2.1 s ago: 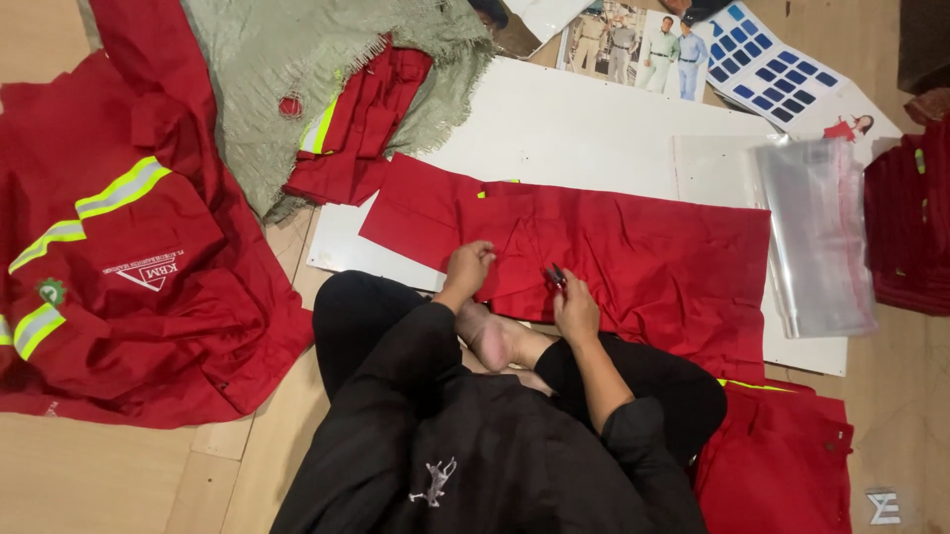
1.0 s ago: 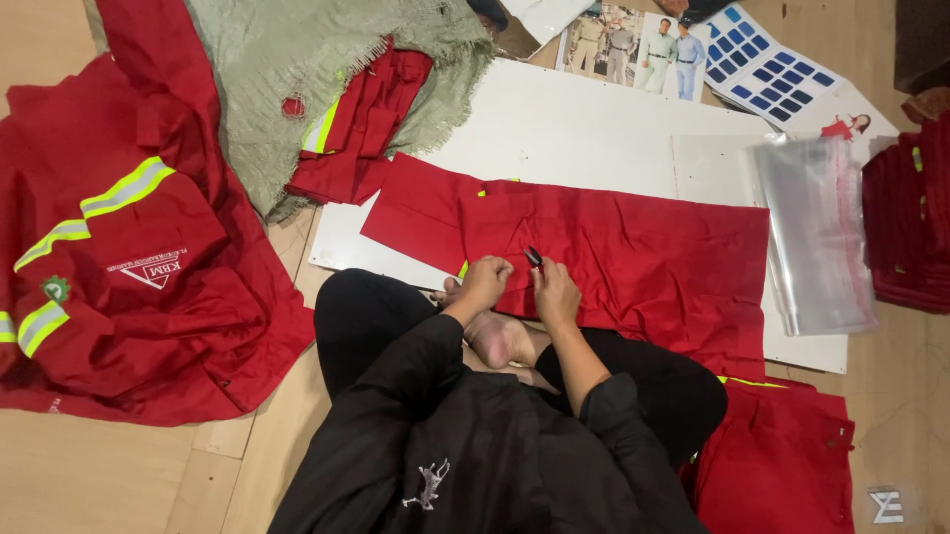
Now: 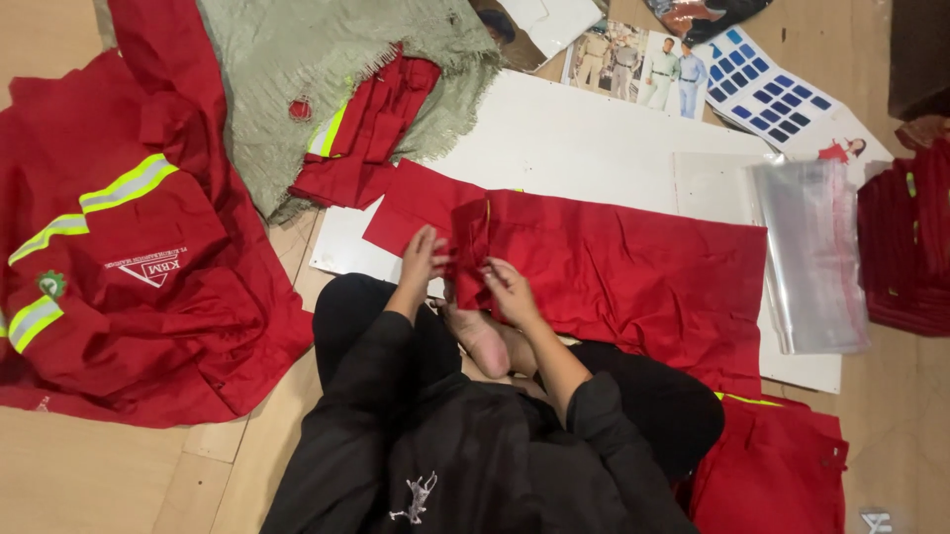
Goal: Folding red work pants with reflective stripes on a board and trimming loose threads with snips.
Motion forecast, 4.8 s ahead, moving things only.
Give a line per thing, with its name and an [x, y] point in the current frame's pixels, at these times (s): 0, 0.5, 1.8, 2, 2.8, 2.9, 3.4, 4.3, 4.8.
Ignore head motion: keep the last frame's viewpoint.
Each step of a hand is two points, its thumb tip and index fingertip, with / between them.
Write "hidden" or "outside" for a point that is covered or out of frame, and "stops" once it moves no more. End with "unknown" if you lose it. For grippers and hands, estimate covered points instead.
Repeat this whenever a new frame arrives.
red and black thread snips: [539, 269] [531, 252] [580, 218] [573, 253] [510, 282] [500, 275] [419, 265] [513, 268] [518, 274]
left hand: [446, 234]/[433, 226] [404, 246]/[374, 224] [512, 318]/[517, 269] [515, 316]/[517, 270] [473, 290]/[470, 287] [430, 268]/[429, 269] [284, 259]/[254, 258] [418, 236]/[418, 234] [341, 226]/[322, 227]
right hand: [481, 278]/[477, 272] [517, 252]/[519, 246] [577, 226]/[582, 230] [565, 253]/[570, 256] [492, 297]/[502, 287] [481, 290]/[490, 280] [409, 280]/[417, 270] [490, 275]/[501, 270] [495, 278]/[507, 273]

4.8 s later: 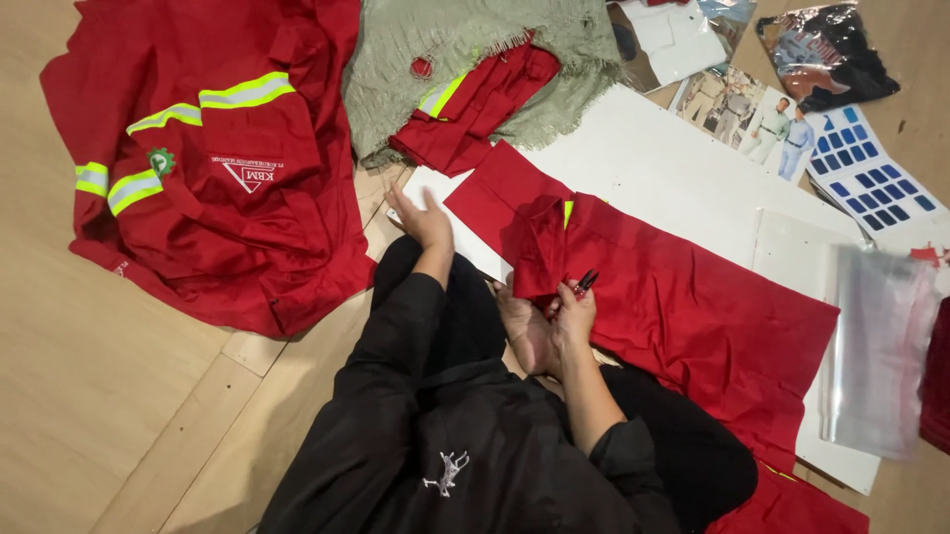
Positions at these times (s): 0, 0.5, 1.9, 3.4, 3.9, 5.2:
red and black thread snips: [583, 285] [579, 287] [596, 252] [594, 326] [571, 302] [616, 295]
left hand: [431, 189]/[411, 185] [551, 259]/[548, 257] [546, 285]/[554, 254] [492, 221]/[488, 221] [469, 240]/[463, 215] [539, 270]/[542, 261]
right hand: [560, 282]/[573, 281] [566, 282]/[572, 285] [569, 259]/[584, 250] [579, 325]/[586, 322] [555, 300]/[562, 302] [604, 287]/[605, 286]

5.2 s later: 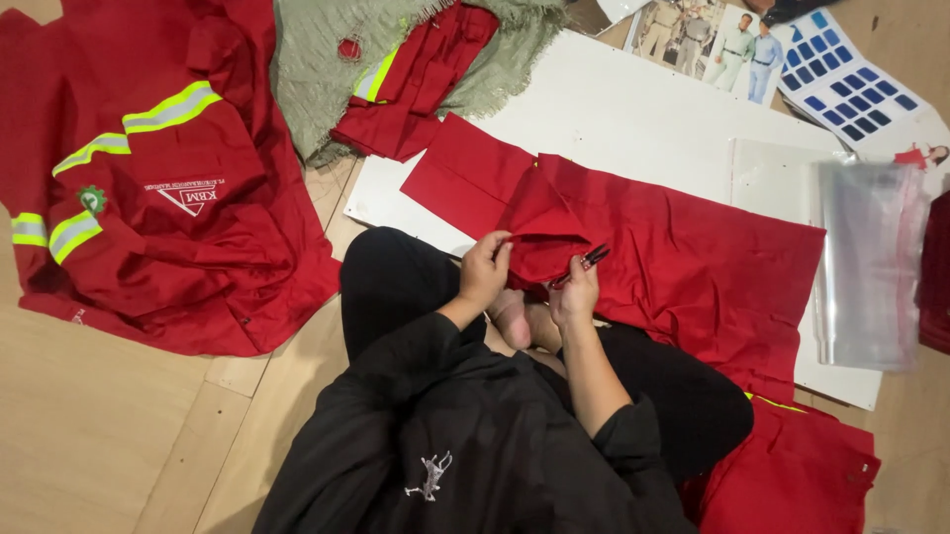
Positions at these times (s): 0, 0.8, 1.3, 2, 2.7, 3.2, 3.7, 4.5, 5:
red and black thread snips: [592, 258] [556, 265] [560, 260] [530, 259] [518, 262] [499, 260] [490, 261] [474, 280] [468, 284]
left hand: [508, 245]/[510, 236] [499, 259]/[503, 253] [440, 207]/[442, 209] [468, 272]/[461, 249] [454, 245]/[452, 248] [441, 247]/[444, 250] [491, 316]/[487, 313] [439, 263]/[445, 265] [437, 263]/[444, 266]
right hand: [579, 251]/[581, 250] [544, 269]/[547, 270] [546, 260]/[550, 258] [512, 262]/[517, 254] [498, 265]/[502, 262] [498, 274]/[500, 246] [472, 276]/[485, 257] [474, 290]/[479, 277] [467, 294]/[471, 284]

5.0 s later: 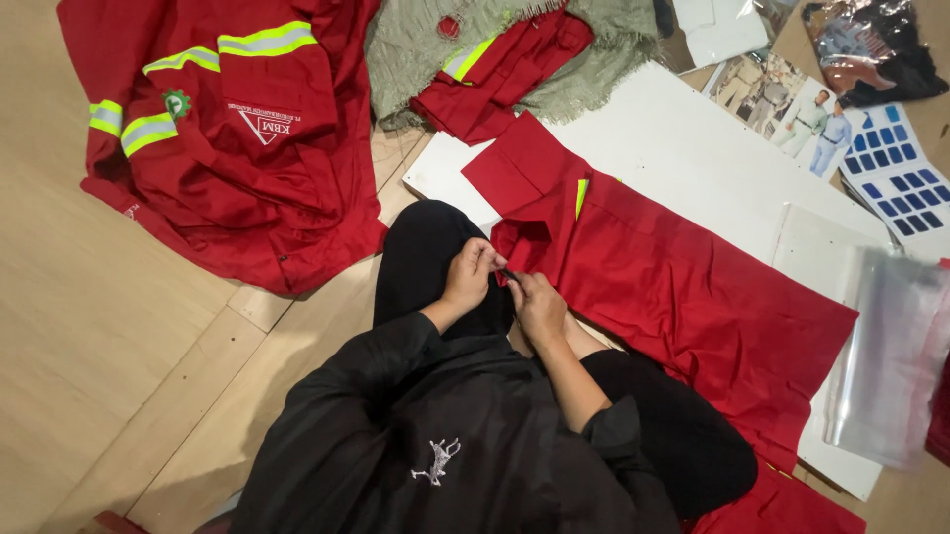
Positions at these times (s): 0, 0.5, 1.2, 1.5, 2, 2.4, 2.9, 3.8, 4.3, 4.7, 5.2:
red work pants with reflective stripes: [650, 277] [652, 272] [650, 280] [628, 247] [621, 256] [631, 275] [628, 246] [567, 211] [584, 229] [546, 222] [550, 224]
red and black thread snips: [512, 274] [518, 280] hidden hidden hidden hidden [837, 456] [785, 420] [785, 420] [785, 420] hidden
left hand: [488, 248]/[493, 253] [427, 167]/[430, 169] [506, 216]/[501, 216] [431, 110]/[432, 98] [519, 267]/[543, 238] [525, 253]/[563, 237] [510, 184]/[507, 182] [436, 184]/[428, 189] [431, 186]/[424, 192] [469, 174]/[464, 178] [540, 199]/[546, 176]
right hand: [508, 284]/[513, 276] [511, 288]/[517, 275] [584, 287]/[582, 274] [622, 306]/[620, 294] [776, 403]/[774, 393] [778, 430]/[779, 421] [826, 445]/[832, 451] [751, 358]/[769, 359] [817, 390]/[830, 391] [710, 398]/[718, 401] [753, 359]/[762, 361]

